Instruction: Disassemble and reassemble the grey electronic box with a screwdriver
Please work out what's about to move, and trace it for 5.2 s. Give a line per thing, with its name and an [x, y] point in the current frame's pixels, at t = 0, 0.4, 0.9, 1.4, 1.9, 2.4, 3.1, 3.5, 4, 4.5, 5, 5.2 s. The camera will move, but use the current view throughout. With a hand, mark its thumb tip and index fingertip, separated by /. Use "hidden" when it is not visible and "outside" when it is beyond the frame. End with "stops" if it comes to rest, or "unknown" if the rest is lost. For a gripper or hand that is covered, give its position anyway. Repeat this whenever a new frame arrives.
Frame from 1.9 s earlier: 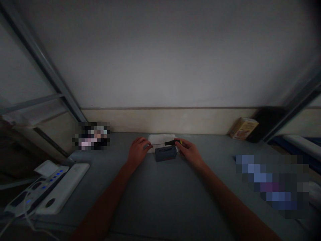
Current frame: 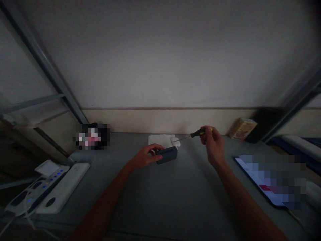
black and yellow screwdriver: [196, 134] [195, 136] [194, 137] [194, 137] [193, 138] [189, 139] [194, 138] [193, 139] [182, 132] [191, 137] [173, 141] [170, 144]
left hand: [161, 157]/[164, 150] [160, 154]/[164, 149] [161, 153]/[164, 149] [161, 154]/[164, 150] [162, 153]/[165, 148] [168, 153]/[169, 151] [169, 155]/[169, 147] [168, 155]/[169, 148] [169, 155]/[170, 149] [167, 157]/[175, 148] [145, 138]/[150, 136] [147, 141]/[150, 140]
right hand: [208, 126]/[201, 129] [201, 128]/[198, 130] [199, 129]/[197, 130] [200, 129]/[198, 130] [198, 131]/[196, 132] [196, 131]/[192, 133] [201, 129]/[199, 131] [198, 131]/[196, 132] [183, 129]/[176, 120] [194, 128]/[193, 134] [177, 137]/[175, 138] [173, 140]/[171, 142]

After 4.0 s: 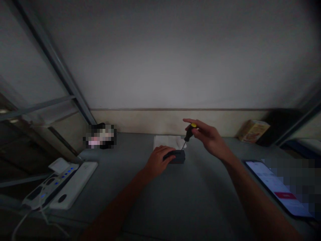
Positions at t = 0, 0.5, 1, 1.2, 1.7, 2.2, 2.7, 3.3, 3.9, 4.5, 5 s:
black and yellow screwdriver: [189, 133] [198, 138] [179, 142] [176, 145] [177, 143] [178, 143] [178, 143] [179, 142] [179, 141] [191, 139] [183, 142]
left hand: [175, 156]/[176, 150] [173, 158]/[181, 149] [151, 139]/[156, 136] [152, 142]/[156, 141] [158, 148]/[159, 144] [160, 145]/[159, 147] [159, 146]/[159, 146] [160, 145]/[159, 146] [160, 144]/[159, 146] [160, 143]/[164, 145] [163, 150]/[165, 150]
right hand: [191, 129]/[183, 121] [201, 129]/[200, 136] [183, 138]/[180, 139] [180, 141]/[177, 143] [182, 139]/[178, 141] [182, 138]/[179, 140] [183, 138]/[179, 140] [184, 137]/[180, 140] [185, 136]/[180, 139] [198, 129]/[194, 134] [186, 135]/[185, 139]

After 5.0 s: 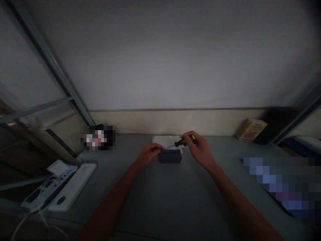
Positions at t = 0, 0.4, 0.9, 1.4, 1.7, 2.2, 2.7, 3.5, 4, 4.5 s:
black and yellow screwdriver: [181, 142] [180, 143] [178, 144] [177, 145] [177, 145] [177, 145] [177, 145] [177, 145] [177, 145] [173, 140]
right hand: [184, 135]/[183, 139] [182, 136]/[182, 140] [179, 138]/[179, 141] [177, 141]/[178, 142] [178, 140]/[178, 142] [178, 141]/[178, 142] [178, 141]/[179, 143] [179, 141]/[179, 142] [179, 140]/[179, 142] [171, 136]/[171, 136]

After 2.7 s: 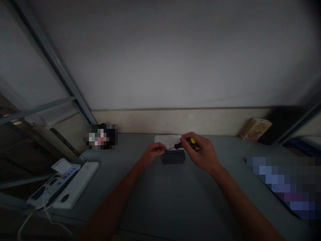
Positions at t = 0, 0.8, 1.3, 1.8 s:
black and yellow screwdriver: [180, 145] [180, 145] [180, 144] [176, 139]
right hand: [181, 140]/[181, 142] [182, 140]/[182, 141] [182, 139]/[182, 141] [174, 135]/[174, 135]

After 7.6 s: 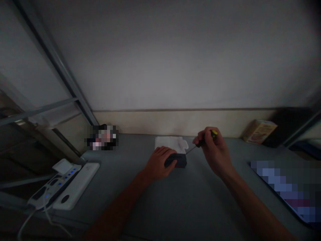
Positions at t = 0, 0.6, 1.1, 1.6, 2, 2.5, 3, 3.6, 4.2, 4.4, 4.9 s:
black and yellow screwdriver: [201, 143] [200, 143] [201, 142] [199, 142] [195, 138] [192, 138] [195, 136] stops
right hand: [206, 132]/[205, 133] [206, 133]/[204, 133] [206, 133]/[203, 134] [204, 133]/[201, 132] [193, 132]/[191, 123] [195, 133]/[192, 127] [199, 132]/[196, 126] [200, 132]/[196, 126] [200, 133]/[196, 125] [199, 132]/[197, 127] [199, 133]/[197, 122]

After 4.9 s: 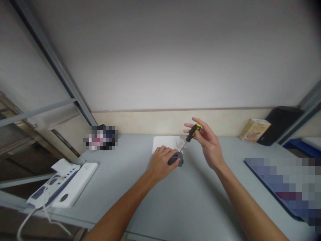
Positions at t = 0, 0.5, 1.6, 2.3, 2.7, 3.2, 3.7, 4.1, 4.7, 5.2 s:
black and yellow screwdriver: [191, 135] [193, 134] [193, 134] [193, 134] [192, 135] [195, 134] [191, 136] [181, 139] stops
left hand: [179, 159]/[179, 152] [179, 158]/[178, 151] [178, 157]/[178, 151] [177, 157]/[179, 151] [175, 154]/[176, 153] [171, 150]/[173, 150] [160, 147]/[161, 147] [158, 143]/[160, 143] [163, 149]/[165, 152] [163, 150]/[165, 152]
right hand: [194, 131]/[192, 120] [193, 132]/[195, 122] [192, 133]/[194, 122] [192, 132]/[195, 123] [193, 132]/[196, 123] [196, 130]/[200, 124] [193, 131]/[197, 126] [181, 138]/[186, 132] stops

